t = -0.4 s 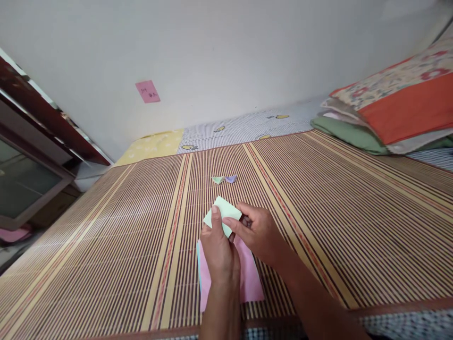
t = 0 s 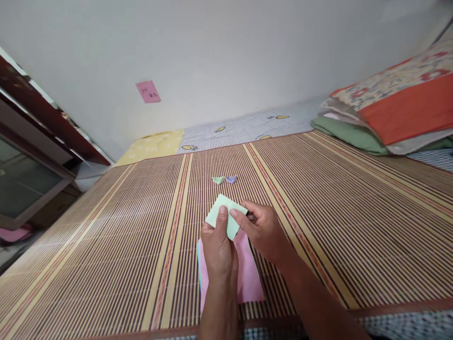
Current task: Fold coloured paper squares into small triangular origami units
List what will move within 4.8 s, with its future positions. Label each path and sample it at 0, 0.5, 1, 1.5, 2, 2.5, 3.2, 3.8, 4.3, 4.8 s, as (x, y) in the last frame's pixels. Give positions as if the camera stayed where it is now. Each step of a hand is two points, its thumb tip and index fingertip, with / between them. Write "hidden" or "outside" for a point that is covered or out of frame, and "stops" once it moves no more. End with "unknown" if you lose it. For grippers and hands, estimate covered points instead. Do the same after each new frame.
light green origami paper: (226, 215) (221, 212) (228, 215) (250, 221) (251, 223) (256, 227) (245, 224) (235, 220) (237, 219) (239, 223)
left hand: (228, 204)/(226, 204) (228, 207)/(223, 207) (234, 210)/(228, 216) (248, 214)/(251, 230) (263, 225)/(258, 226) (262, 224)/(262, 222) (237, 217)/(245, 210) (225, 209)/(231, 209) (227, 208)/(233, 208) (232, 210)/(239, 215)
right hand: (231, 211)/(248, 226) (234, 217)/(240, 237) (242, 207)/(243, 221) (243, 208)/(248, 217) (249, 201)/(253, 215) (252, 199)/(256, 210) (243, 210)/(253, 220) (249, 210)/(239, 203) (244, 224)/(238, 217) (244, 211)/(246, 220)

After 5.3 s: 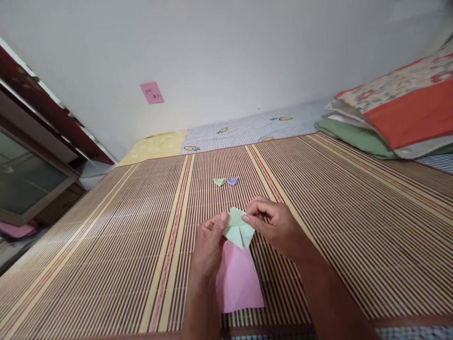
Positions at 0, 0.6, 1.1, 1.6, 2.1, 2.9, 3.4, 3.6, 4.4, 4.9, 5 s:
left hand: (232, 214)/(239, 222) (235, 213)/(236, 220) (233, 214)/(230, 217) (229, 214)/(226, 220) (229, 214)/(226, 221) (232, 214)/(227, 219) (235, 216)/(231, 220) (236, 215)/(231, 221) (235, 216)/(228, 220) (237, 216)/(225, 213) (239, 217)/(225, 212)
right hand: (243, 215)/(250, 225) (241, 216)/(250, 226) (243, 217)/(252, 228) (241, 219)/(251, 229) (240, 218)/(249, 229) (240, 216)/(250, 228) (240, 218)/(248, 228) (241, 217)/(249, 228) (241, 217)/(245, 217) stops

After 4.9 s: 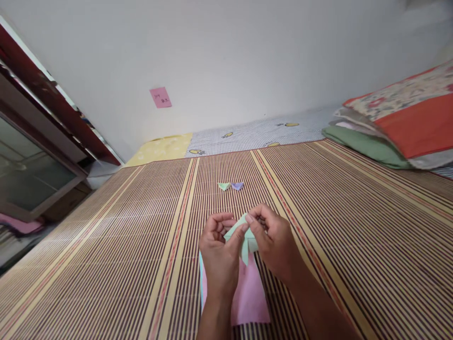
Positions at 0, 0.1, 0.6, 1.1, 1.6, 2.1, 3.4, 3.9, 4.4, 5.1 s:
light green origami paper: (244, 237) (247, 235) (253, 230) (248, 233) (237, 232) (238, 232) (259, 236) (255, 231) (253, 224) (242, 221)
left hand: (244, 222)/(231, 219) (246, 224)/(232, 218) (229, 217)/(228, 217) (256, 231)/(248, 232) (241, 224)/(239, 226) (241, 224)/(239, 227) (254, 231)/(251, 236) (247, 225)/(247, 229) (242, 222)/(241, 231) (232, 217)/(233, 226)
right hand: (248, 216)/(250, 227) (251, 214)/(252, 224) (261, 208)/(262, 218) (256, 213)/(257, 221) (244, 228)/(251, 236) (248, 222)/(251, 237) (260, 216)/(262, 226) (260, 214)/(261, 222) (261, 214)/(258, 197) (261, 219)/(251, 224)

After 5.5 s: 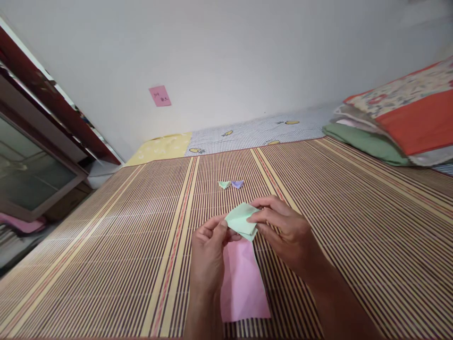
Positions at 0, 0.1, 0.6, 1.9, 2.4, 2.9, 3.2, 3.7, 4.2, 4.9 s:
light green origami paper: (242, 221) (241, 221) (242, 221) (247, 221) (247, 221) (240, 221) (235, 222) (226, 227) (222, 235) (228, 235)
left hand: (231, 217)/(233, 215) (233, 219)/(235, 214) (219, 215)/(224, 213) (240, 217)/(227, 205) (239, 217)/(231, 212) (233, 216)/(225, 212) (223, 216)/(221, 220) (218, 217)/(210, 213) (215, 218)/(218, 218) (225, 221)/(228, 222)
right hand: (259, 217)/(249, 224) (258, 217)/(249, 223) (260, 217)/(250, 224) (254, 213)/(256, 224) (252, 212)/(257, 221) (246, 212)/(250, 223) (240, 210)/(244, 222) (232, 214)/(237, 227) (228, 219)/(230, 220) (231, 216)/(235, 225)

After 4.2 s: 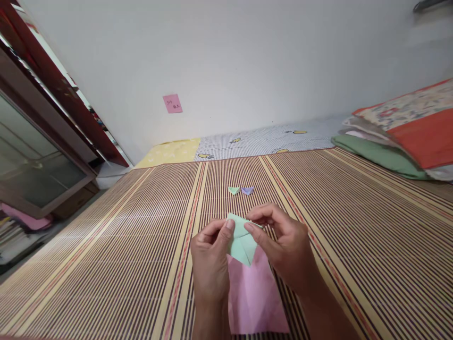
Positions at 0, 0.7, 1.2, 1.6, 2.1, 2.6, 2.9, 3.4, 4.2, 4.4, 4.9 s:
light green origami paper: (243, 238) (249, 238) (250, 239) (252, 239) (251, 246) (254, 241) (255, 236) (257, 252) (258, 244) (261, 245) (273, 258)
left hand: (236, 220)/(237, 221) (245, 224)/(247, 226) (244, 223)/(249, 226) (247, 225)/(250, 228) (254, 228)/(255, 242) (258, 230)/(251, 237) (247, 226)/(250, 229) (265, 241)/(258, 250) (256, 232)/(254, 238) (260, 233)/(255, 237) (274, 250)/(262, 259)
right hand: (248, 222)/(250, 223) (252, 220)/(256, 229) (253, 220)/(256, 229) (253, 221)/(257, 230) (253, 223)/(254, 235) (259, 216)/(260, 228) (262, 214)/(263, 224) (250, 226)/(256, 239) (260, 227)/(268, 241) (269, 216)/(276, 233) (259, 233)/(269, 244)

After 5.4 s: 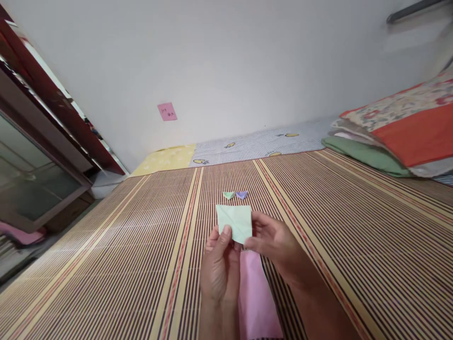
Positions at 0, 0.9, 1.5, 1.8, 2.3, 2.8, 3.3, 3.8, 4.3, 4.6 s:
light green origami paper: (235, 223) (233, 236) (230, 231) (232, 231) (235, 233) (236, 235) (238, 236) (240, 237) stops
left hand: (233, 224)/(227, 224) (218, 227)/(229, 227) (229, 235)/(231, 234) (235, 233)/(235, 236) (240, 233)/(235, 241) (240, 233)/(232, 241) (242, 234)/(236, 240) (246, 234)/(238, 242) (245, 233)/(230, 228) (247, 232)/(232, 221)
right hand: (248, 234)/(238, 216) (238, 234)/(235, 240) (239, 232)/(241, 245) (242, 232)/(247, 244) (245, 229)/(250, 240) (247, 230)/(253, 243) (248, 229)/(249, 239) (248, 228)/(254, 240) (250, 226)/(252, 231) (248, 224)/(246, 224)

